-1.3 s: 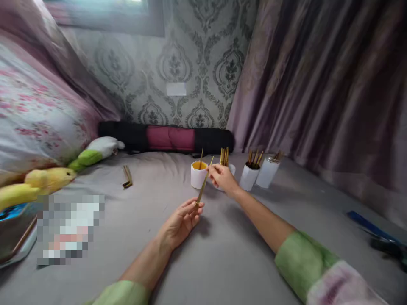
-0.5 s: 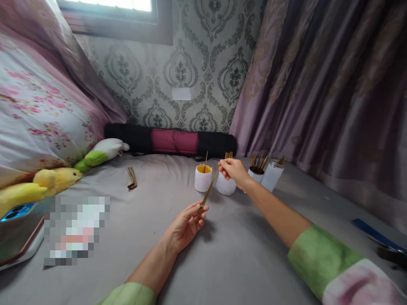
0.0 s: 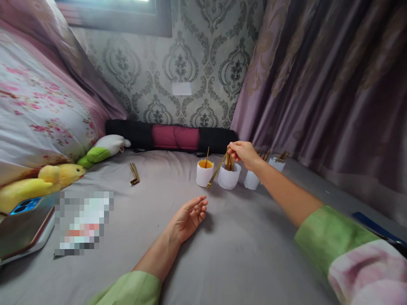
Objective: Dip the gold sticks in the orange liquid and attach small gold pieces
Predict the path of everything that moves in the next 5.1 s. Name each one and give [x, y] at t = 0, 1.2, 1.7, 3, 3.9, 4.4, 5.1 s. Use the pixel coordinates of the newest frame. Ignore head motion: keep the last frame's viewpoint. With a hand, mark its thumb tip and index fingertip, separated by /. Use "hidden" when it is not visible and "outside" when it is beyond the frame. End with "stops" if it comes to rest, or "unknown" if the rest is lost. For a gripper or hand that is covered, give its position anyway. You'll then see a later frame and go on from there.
slender gold stick: [218, 169] [215, 150] [213, 152] [210, 158] [206, 159] [206, 158] [207, 154]
right hand: [229, 144]/[228, 148] [225, 126]/[223, 132] [217, 135]/[216, 139] [211, 147]/[209, 150] [208, 148]/[205, 151] [208, 149]/[206, 151] [211, 149]/[208, 151]

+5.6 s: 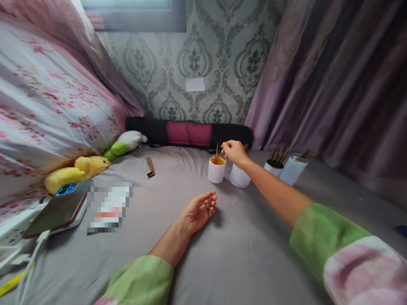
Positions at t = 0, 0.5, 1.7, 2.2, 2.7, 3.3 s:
left hand: [212, 195]/[215, 193] [211, 194]/[214, 192] [205, 191]/[207, 191] [180, 180]/[180, 181] [157, 173]/[156, 173] [149, 172]/[149, 171]
right hand: [224, 144]/[221, 148] [214, 162]/[212, 167] [211, 183]/[208, 188] stops

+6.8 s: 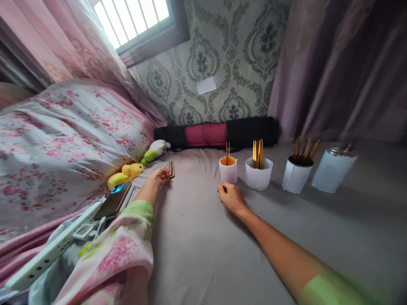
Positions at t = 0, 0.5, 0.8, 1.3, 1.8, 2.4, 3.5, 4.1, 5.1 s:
slender gold stick: [166, 169] [166, 173] [168, 172] [174, 172] [185, 175] [194, 181] [200, 173] [209, 174] [214, 180]
left hand: [168, 169]/[169, 167] [172, 174]/[171, 168] [175, 172]/[172, 168] [183, 176]/[181, 173] [197, 184]/[196, 179] [206, 192]/[207, 187] [206, 196]/[210, 191] [207, 199]/[212, 195] [209, 201]/[214, 199]

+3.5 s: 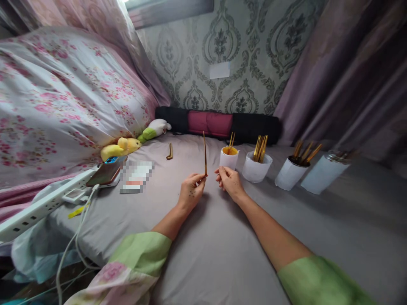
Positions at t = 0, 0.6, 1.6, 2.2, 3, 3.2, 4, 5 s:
slender gold stick: [205, 155] [215, 158] [219, 165] [219, 166] [219, 169] [219, 168] [219, 169] [227, 171]
left hand: [206, 179]/[210, 175] [207, 182]/[212, 179] [208, 184]/[213, 183] [209, 185]/[212, 183] [210, 185]/[213, 183] stops
right hand: [220, 167]/[215, 173] [220, 165]/[215, 170] [215, 169]/[215, 172] [215, 169]/[215, 173] [217, 169]/[216, 172] [217, 169]/[215, 173] [218, 167]/[216, 170] [247, 149]/[242, 153]

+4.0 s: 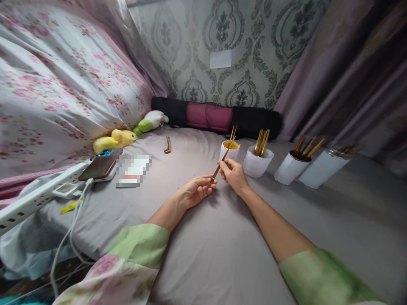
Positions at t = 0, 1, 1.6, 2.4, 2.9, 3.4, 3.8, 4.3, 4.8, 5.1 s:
slender gold stick: [221, 164] [229, 165] [231, 162] [250, 128] [245, 129] [241, 134] [238, 138] [234, 139] stops
right hand: [220, 162]/[218, 164] [250, 142]/[244, 147] [254, 138]/[251, 144] [278, 97]/[274, 106] [260, 104]/[256, 111] [247, 117]/[244, 123] [243, 125]/[240, 130] [240, 127]/[237, 131] [238, 130]/[234, 134] [240, 132]/[236, 135]

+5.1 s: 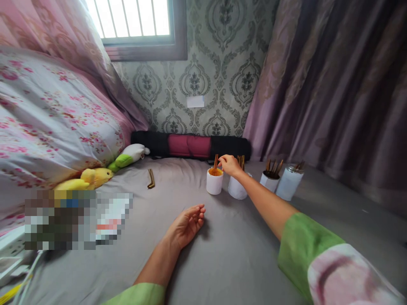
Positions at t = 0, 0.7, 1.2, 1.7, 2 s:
left hand: [201, 209]/[202, 206] [200, 209]/[202, 206] [200, 209]/[202, 205] [186, 196]/[187, 194] [172, 183]/[173, 181]
right hand: [221, 159]/[218, 162] [220, 179]/[217, 184] [217, 193]/[215, 198] [219, 195]/[215, 200] [220, 196]/[215, 201]

